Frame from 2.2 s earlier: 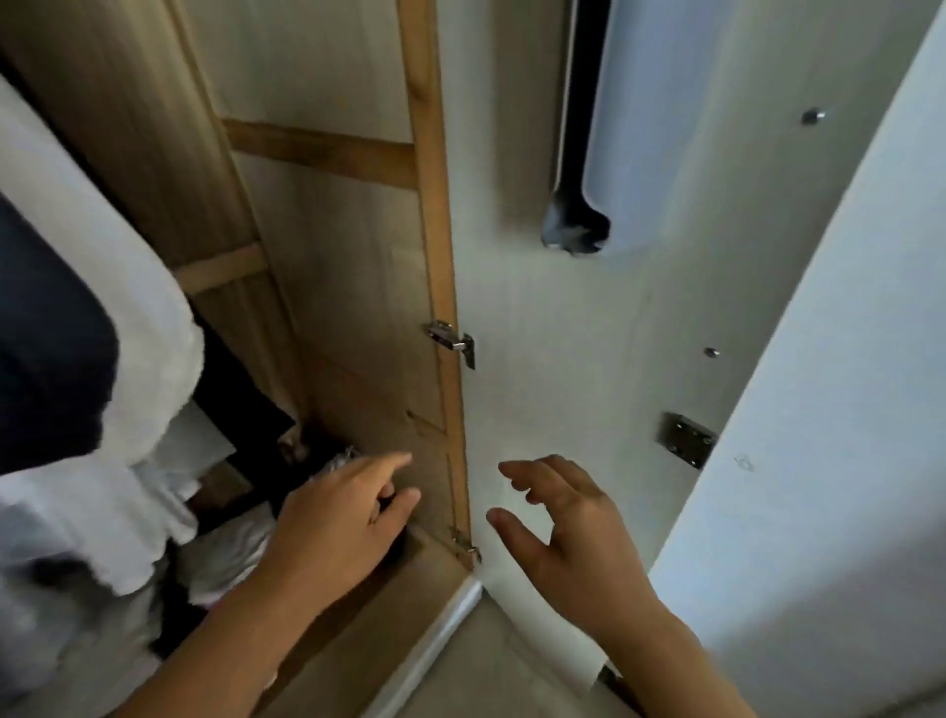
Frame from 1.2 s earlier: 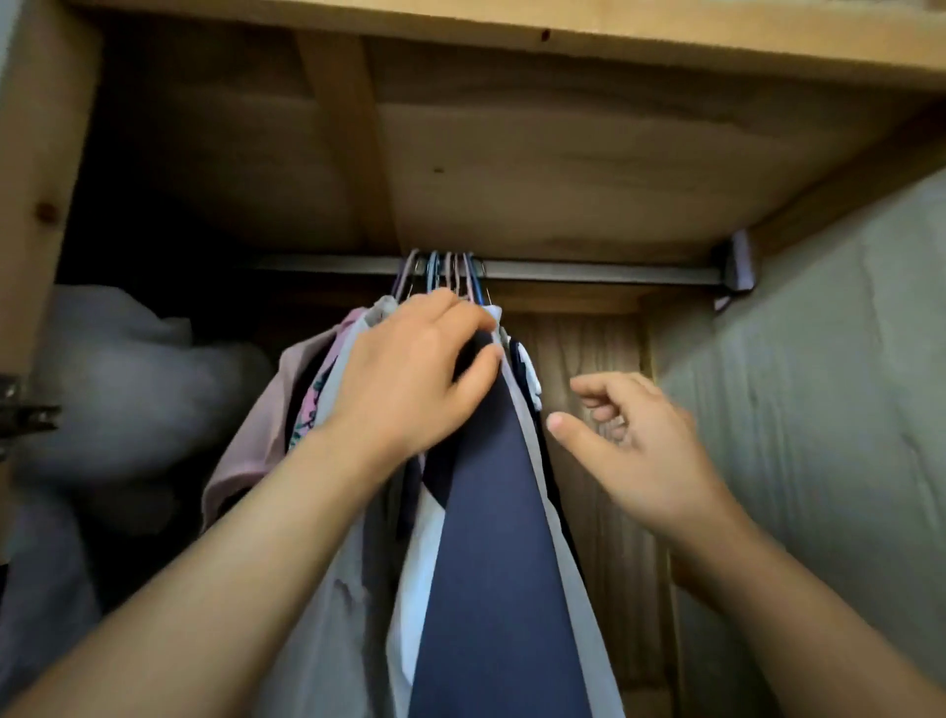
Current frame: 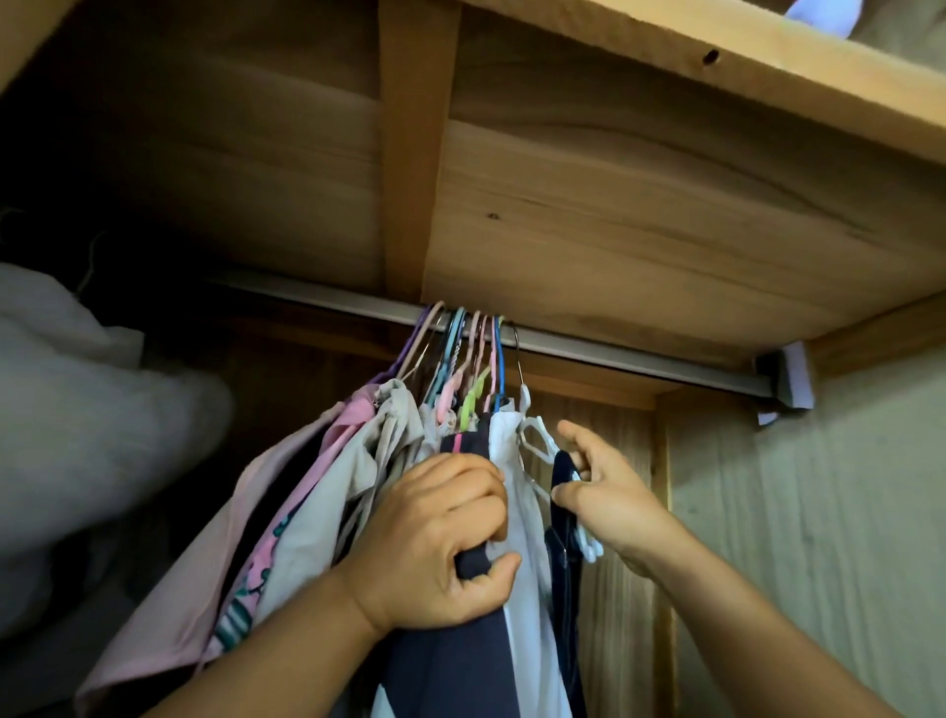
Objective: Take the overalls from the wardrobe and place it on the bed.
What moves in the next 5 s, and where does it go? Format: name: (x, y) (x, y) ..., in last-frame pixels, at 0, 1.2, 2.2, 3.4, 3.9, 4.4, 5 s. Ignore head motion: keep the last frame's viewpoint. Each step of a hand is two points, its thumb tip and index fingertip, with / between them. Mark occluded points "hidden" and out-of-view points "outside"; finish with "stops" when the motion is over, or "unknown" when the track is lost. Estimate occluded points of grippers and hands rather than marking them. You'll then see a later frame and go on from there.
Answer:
dark denim overalls on white hanger: (566, 577) outside hidden hidden hidden hidden hidden
left hand: (512, 546)/(483, 539) outside unknown
right hand: (553, 492)/(553, 417) outside unknown

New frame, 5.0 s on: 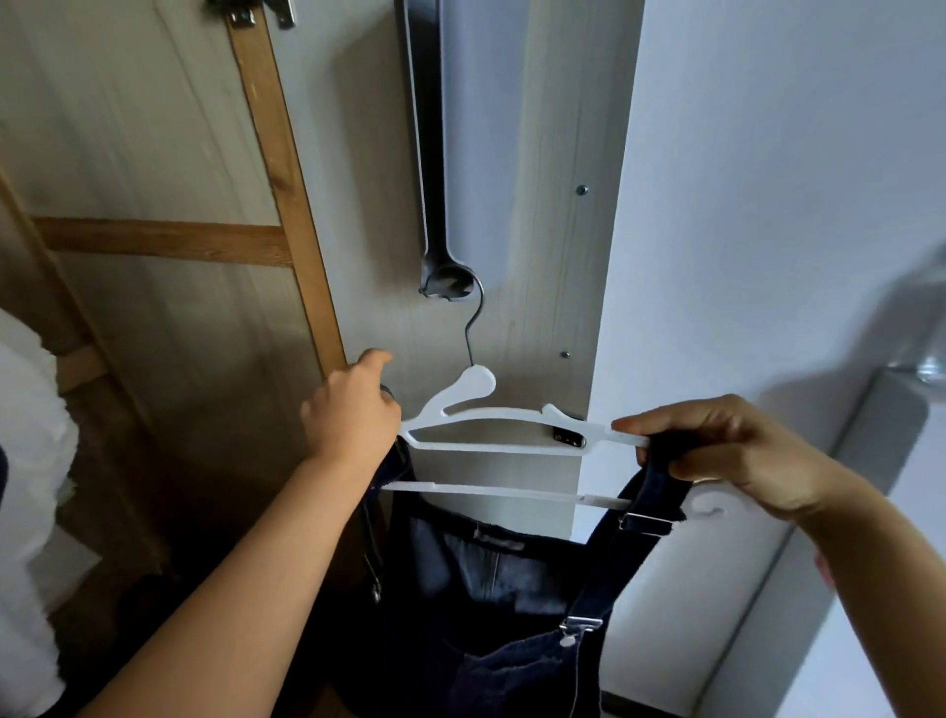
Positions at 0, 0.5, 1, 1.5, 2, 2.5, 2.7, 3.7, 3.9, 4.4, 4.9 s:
dark denim overalls on white hanger: (480, 622) (509, 628) (634, 683) outside outside hidden hidden hidden hidden hidden hidden
left hand: (364, 380)/(375, 336) (419, 404)/(423, 367) (544, 420)/(543, 410) (874, 427)/(865, 412) outside outside unknown
right hand: (665, 480)/(621, 440) (704, 475)/(659, 438) (918, 541)/(846, 508) outside unknown

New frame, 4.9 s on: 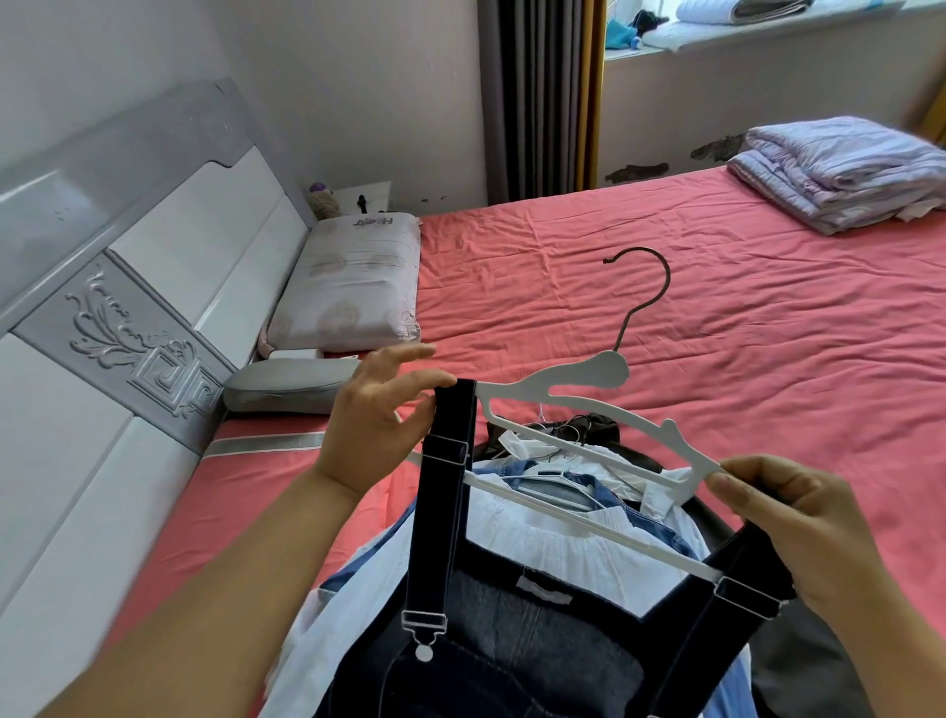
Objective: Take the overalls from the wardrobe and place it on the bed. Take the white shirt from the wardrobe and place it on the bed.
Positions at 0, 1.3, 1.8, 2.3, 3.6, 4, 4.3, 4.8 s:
dark denim overalls on white hanger: (517, 651) (486, 657) (517, 625) (509, 640) hidden hidden hidden hidden
left hand: (432, 391)/(450, 373) (408, 411)/(426, 384) (435, 424)/(423, 392) (468, 510)/(468, 490) unknown
right hand: (701, 484)/(698, 471) (670, 488)/(670, 475) (637, 448)/(636, 447) (622, 502)/(626, 476) unknown

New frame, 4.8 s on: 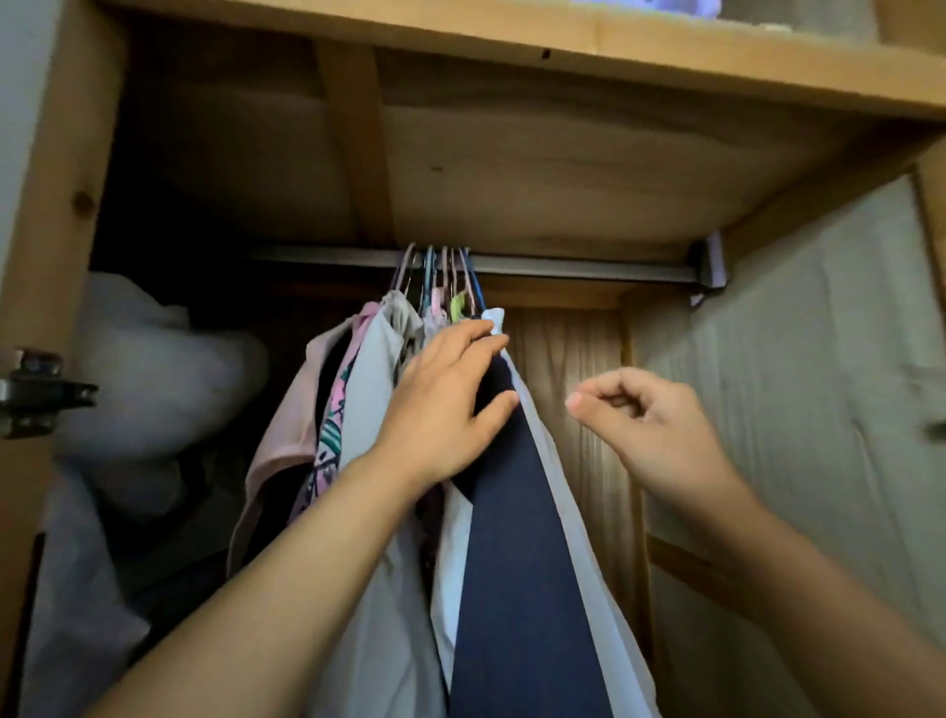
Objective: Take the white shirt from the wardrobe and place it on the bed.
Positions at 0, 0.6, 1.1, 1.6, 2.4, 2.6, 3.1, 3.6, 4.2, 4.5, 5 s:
white shirt on blue hanger: (584, 548) (528, 440) (540, 425) (638, 487) hidden hidden hidden hidden hidden hidden hidden
left hand: (516, 393)/(502, 338) (507, 406)/(483, 360) (503, 419)/(490, 376) (513, 414)/(533, 387) outside/(895, 624) outside unknown
right hand: (564, 397)/(568, 399) (502, 371)/(507, 345) (526, 351)/(500, 340) (657, 395)/(636, 356) unknown

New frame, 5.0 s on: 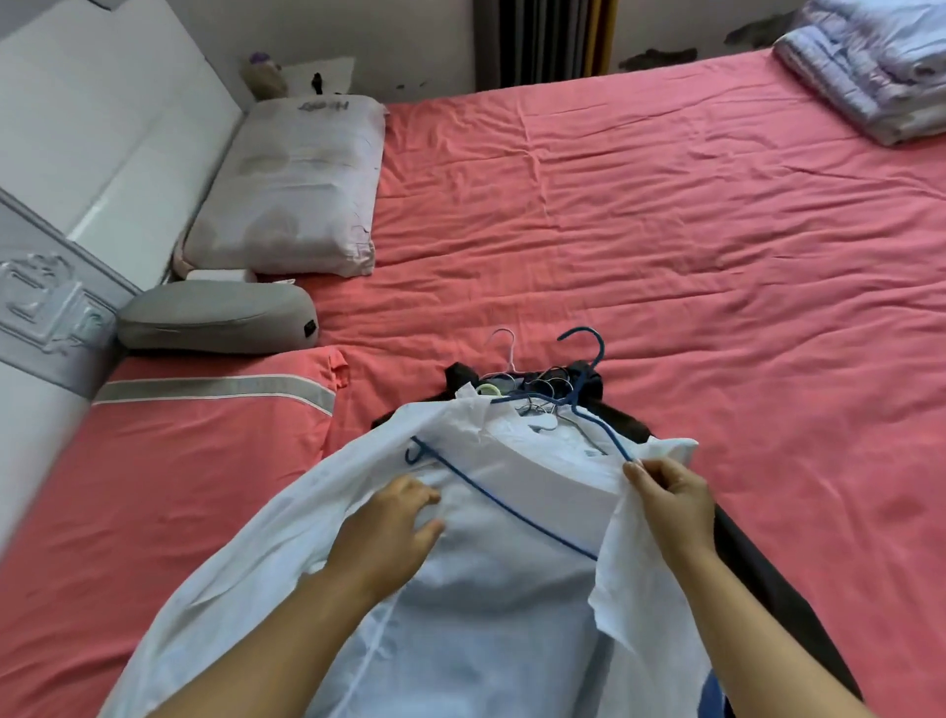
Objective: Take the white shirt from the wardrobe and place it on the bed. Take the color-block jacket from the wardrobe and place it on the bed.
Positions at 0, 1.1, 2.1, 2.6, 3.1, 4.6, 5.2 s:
white shirt on blue hanger: (473, 585) (465, 624) stops
left hand: (446, 503)/(444, 476) (441, 574)/(455, 539) unknown
right hand: (627, 464)/(625, 474) (555, 568)/(557, 548) unknown

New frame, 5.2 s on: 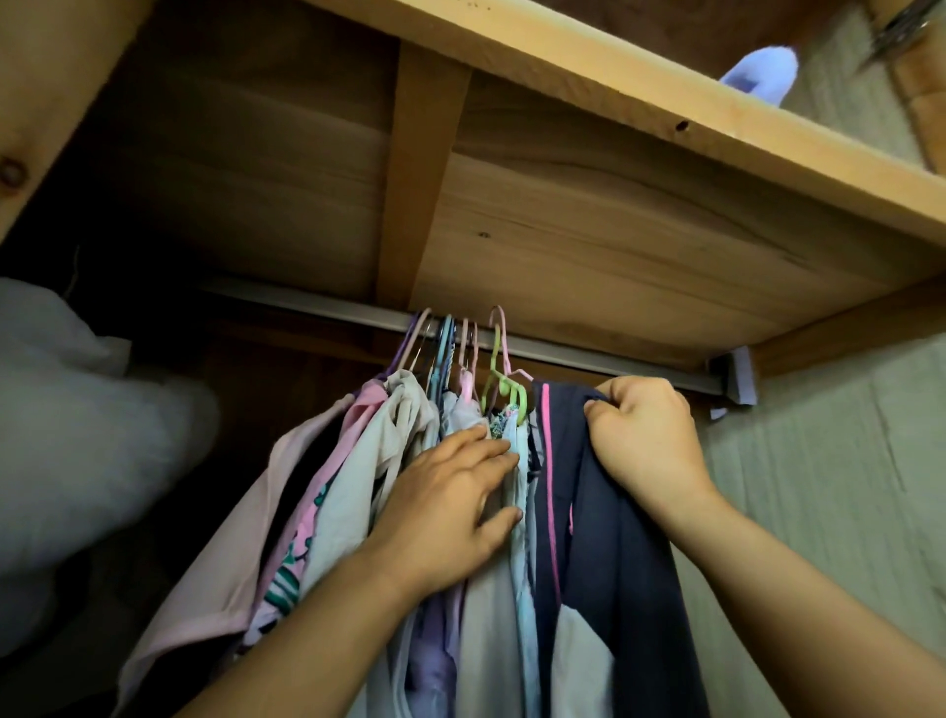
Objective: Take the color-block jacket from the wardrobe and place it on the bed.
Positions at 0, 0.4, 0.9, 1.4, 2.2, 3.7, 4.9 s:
color-block jacket on pink hanger: (613, 577) (625, 572) (673, 578) outside hidden hidden hidden
left hand: (531, 495)/(533, 423) (538, 484)/(539, 410) (553, 508)/(544, 485) (801, 537)/(734, 457) unknown
right hand: (595, 397)/(594, 420) (608, 403)/(599, 416) (710, 440)/(685, 432) outside unknown

